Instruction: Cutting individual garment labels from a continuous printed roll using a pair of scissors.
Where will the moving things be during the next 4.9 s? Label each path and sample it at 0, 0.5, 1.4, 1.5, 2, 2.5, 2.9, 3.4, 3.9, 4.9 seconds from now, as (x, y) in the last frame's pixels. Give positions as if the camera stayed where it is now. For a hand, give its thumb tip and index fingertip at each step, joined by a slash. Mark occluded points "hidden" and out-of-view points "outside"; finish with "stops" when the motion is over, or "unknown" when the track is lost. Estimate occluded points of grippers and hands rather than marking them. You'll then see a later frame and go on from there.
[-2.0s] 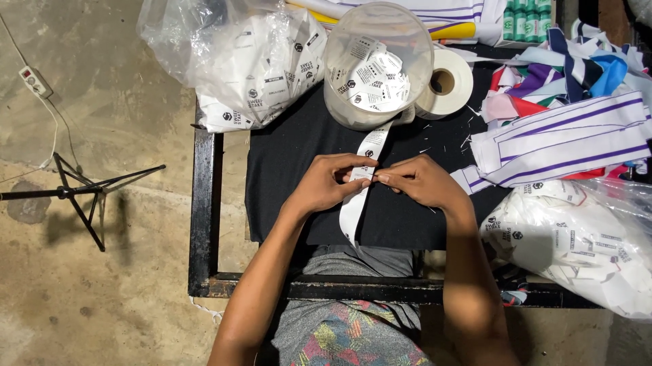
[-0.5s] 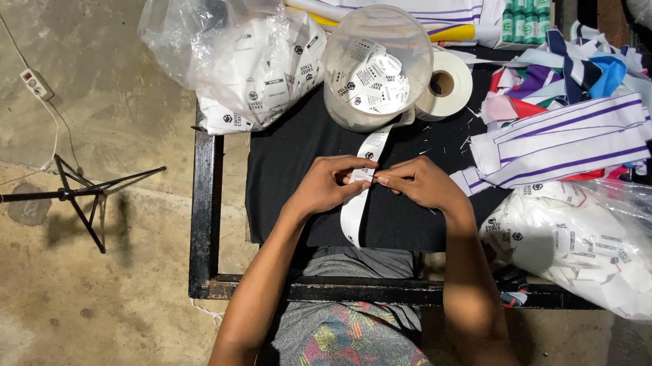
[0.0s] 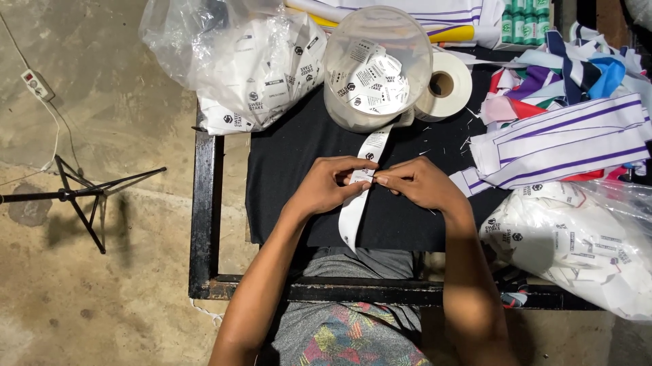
right hand: (380, 179)/(366, 173) (382, 178)/(368, 174) (384, 178)/(370, 177) (382, 179)/(369, 177) (382, 178)/(369, 179) (381, 179)/(368, 177) (381, 178)/(368, 178) (377, 179)/(378, 195) (378, 180)/(367, 180) (378, 179)/(367, 180)

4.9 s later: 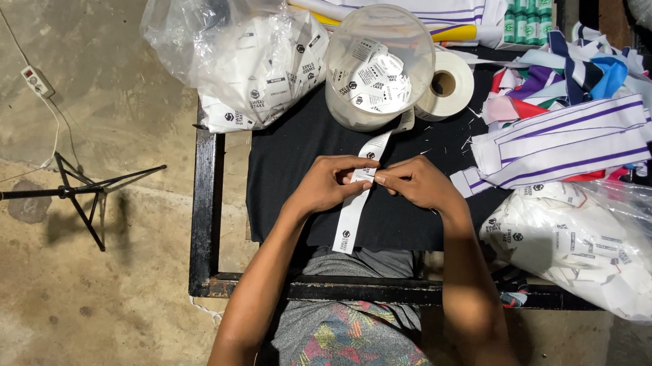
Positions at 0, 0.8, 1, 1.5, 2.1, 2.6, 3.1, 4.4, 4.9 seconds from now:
right hand: (379, 178)/(367, 179) (378, 177)/(372, 188) (380, 177)/(371, 186) (379, 177)/(369, 186) (376, 177)/(377, 192) (377, 178)/(372, 192) (379, 177)/(365, 179) (376, 177)/(378, 194) (375, 176)/(374, 192)

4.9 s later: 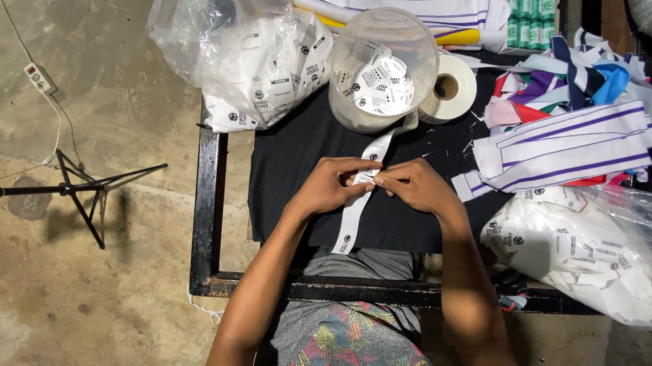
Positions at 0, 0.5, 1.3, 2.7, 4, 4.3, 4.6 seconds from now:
right hand: (377, 177)/(376, 193) (378, 177)/(375, 193) (378, 178)/(367, 186) (378, 177)/(366, 186) (374, 178)/(388, 197) (374, 177)/(386, 197) (373, 177)/(382, 196)

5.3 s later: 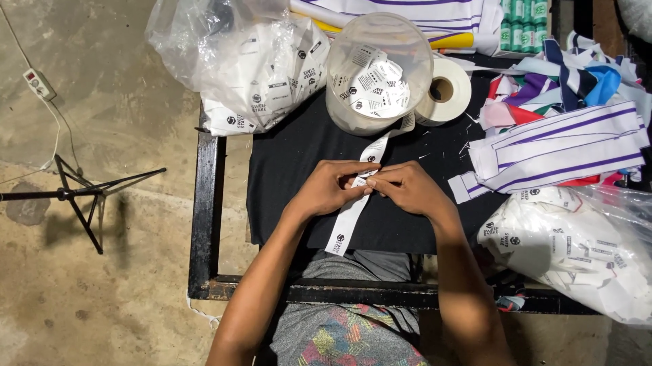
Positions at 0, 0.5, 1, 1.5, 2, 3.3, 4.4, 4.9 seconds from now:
small black thread snips: hidden hidden hidden (406, 168) (390, 176) hidden (455, 132) (461, 147)
white printed label strip: (360, 182) (360, 182) (360, 183) (363, 183) (361, 183) (384, 160) (382, 168) (400, 197)
left hand: (367, 190)/(377, 166) (368, 190)/(379, 167) (369, 191)/(378, 166) (371, 190)/(378, 164) (370, 170)/(368, 145) (374, 176)/(368, 181) (382, 192)/(367, 209) (379, 228)/(386, 232)
right hand: (369, 178)/(381, 198) (369, 179)/(386, 199) (372, 180)/(380, 198) (388, 173)/(387, 178) (371, 192)/(371, 189) (386, 78)/(380, 75) (438, 129)/(440, 117) (445, 133)/(469, 102)

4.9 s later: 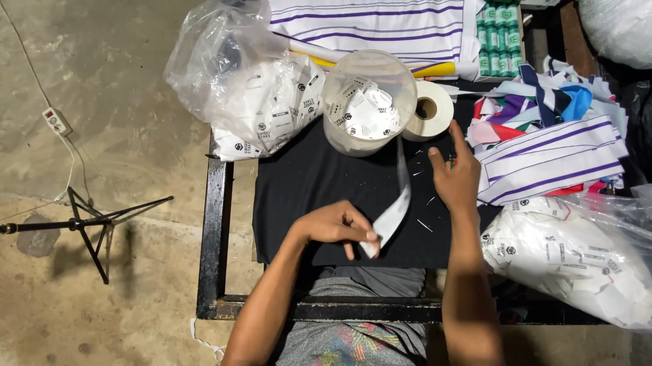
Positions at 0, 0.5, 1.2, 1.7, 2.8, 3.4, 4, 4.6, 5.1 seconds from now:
small black thread snips: (450, 163) (403, 183) (377, 207) (383, 197) (379, 179) (382, 186) stops
white printed label strip: (395, 210) (379, 168) (393, 174) (365, 193) (362, 177) stops
left hand: (378, 240)/(384, 244) (371, 194)/(377, 160) (358, 203)/(375, 184) (365, 200)/(369, 187) (361, 179)/(365, 179) (360, 181)/(361, 179) stops
right hand: (434, 150)/(453, 122) (375, 189)/(380, 182) (364, 210)/(368, 209) (365, 199)/(370, 200) (368, 184)/(360, 169) stops

